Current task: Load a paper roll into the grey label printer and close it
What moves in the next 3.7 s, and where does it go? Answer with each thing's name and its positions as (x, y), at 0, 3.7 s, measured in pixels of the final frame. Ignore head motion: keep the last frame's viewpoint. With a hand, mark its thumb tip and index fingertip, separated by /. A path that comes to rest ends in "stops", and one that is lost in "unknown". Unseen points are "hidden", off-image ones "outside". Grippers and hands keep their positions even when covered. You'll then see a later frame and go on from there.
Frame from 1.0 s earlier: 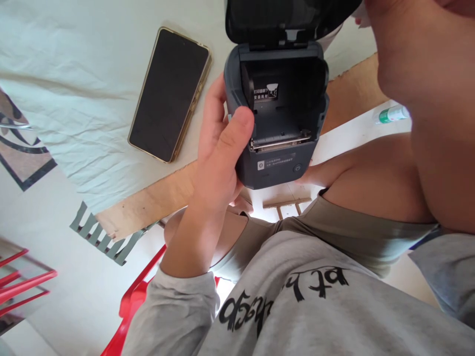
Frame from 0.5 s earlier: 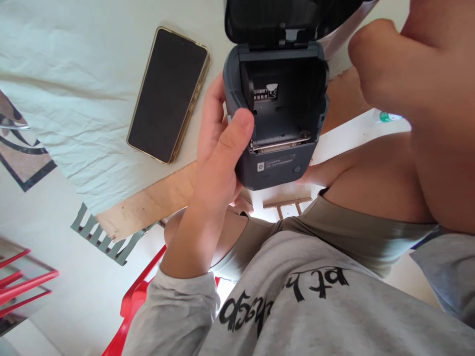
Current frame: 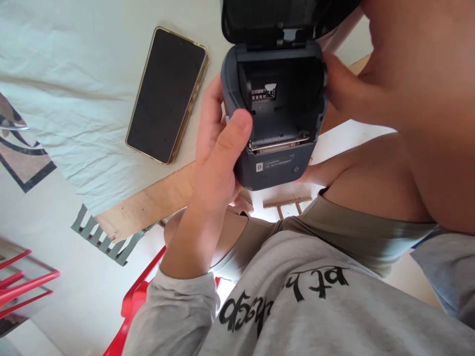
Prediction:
grey label printer: (275, 114) (245, 114)
left hand: (230, 111)/(246, 69) (212, 87)/(232, 75)

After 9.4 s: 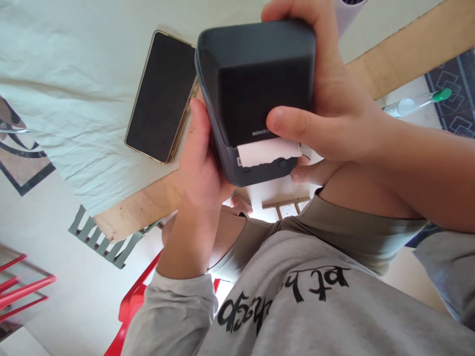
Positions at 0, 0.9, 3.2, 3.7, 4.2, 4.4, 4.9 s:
white paper roll with narrow core: (268, 151) (269, 155) hidden (317, 48) (314, 50) stops
white paper roll with wide black core: (347, 12) (347, 12) (347, 12) (347, 12) (347, 12) outside outside
left hand: (196, 83)/(251, 74) (185, 87)/(239, 85) (180, 77)/(277, 83) (194, 89)/(283, 92) (181, 65)/(270, 83) (188, 58)/(271, 76) (187, 55)/(286, 84)
right hand: (271, 114)/(258, 29) (272, 128)/(261, 24) unknown

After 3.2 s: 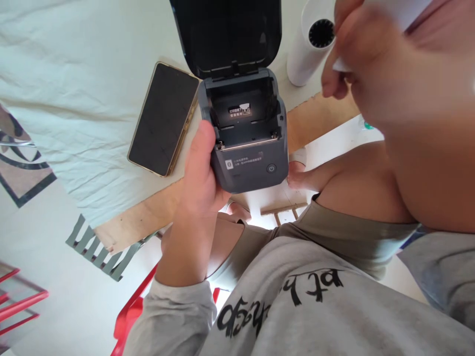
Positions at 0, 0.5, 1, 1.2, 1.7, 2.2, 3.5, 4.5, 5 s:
white paper roll with narrow core: (393, 18) (296, 80) stops
white paper roll with wide black core: (310, 47) (310, 47) (310, 47) (317, 44) (334, 46) (361, 26) (259, 125) (247, 122) (248, 135)
left hand: (181, 114)/(259, 117) (192, 122)/(267, 119) (181, 104)/(254, 115) (187, 99)/(254, 110) (186, 101)/(266, 118) (179, 116)/(250, 107) (229, 126)/(236, 105) (220, 128)/(234, 104) (243, 148)/(230, 113)
right hand: (326, 29)/(322, 53) (281, 104)/(278, 68) (325, 40)/outside (310, 70)/(302, 26) (317, 49)/(311, 26) outside (251, 115)/(238, 111) (280, 111)/(275, 114) unknown

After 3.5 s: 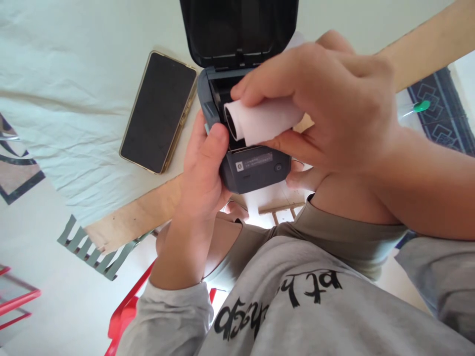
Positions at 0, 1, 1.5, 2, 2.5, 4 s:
grey label printer: (245, 133) (246, 132) (243, 131) (247, 126) (242, 123) (255, 129)
white paper roll with wide black core: (261, 118) (249, 112) (249, 130) (258, 163) (258, 172) (261, 125)
left hand: (227, 119)/(236, 98) (217, 122)/(234, 96) (242, 145)/(229, 106) (263, 157)/(229, 99) (232, 147)/(219, 101) (207, 106)/(241, 103)
right hand: (252, 107)/(237, 104) (284, 103)/(278, 108) unknown

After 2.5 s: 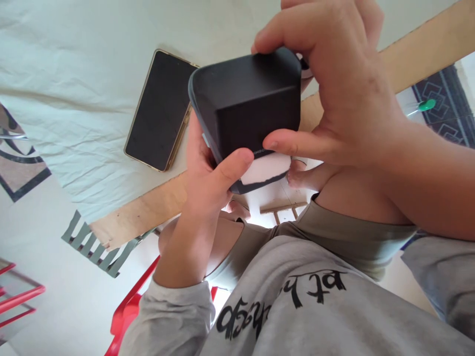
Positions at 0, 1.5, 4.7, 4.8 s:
grey label printer: (249, 119) (261, 126) (251, 121) (252, 120)
white paper roll with wide black core: (266, 167) (267, 120) hidden hidden
left hand: (238, 143)/(226, 96) (214, 102)/(248, 100) (176, 96)/(258, 106) (180, 95)/(262, 106)

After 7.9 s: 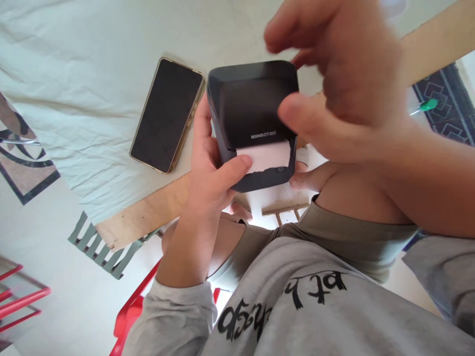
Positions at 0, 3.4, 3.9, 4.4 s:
white paper roll with narrow core: (264, 156) hidden (265, 159) (254, 159)

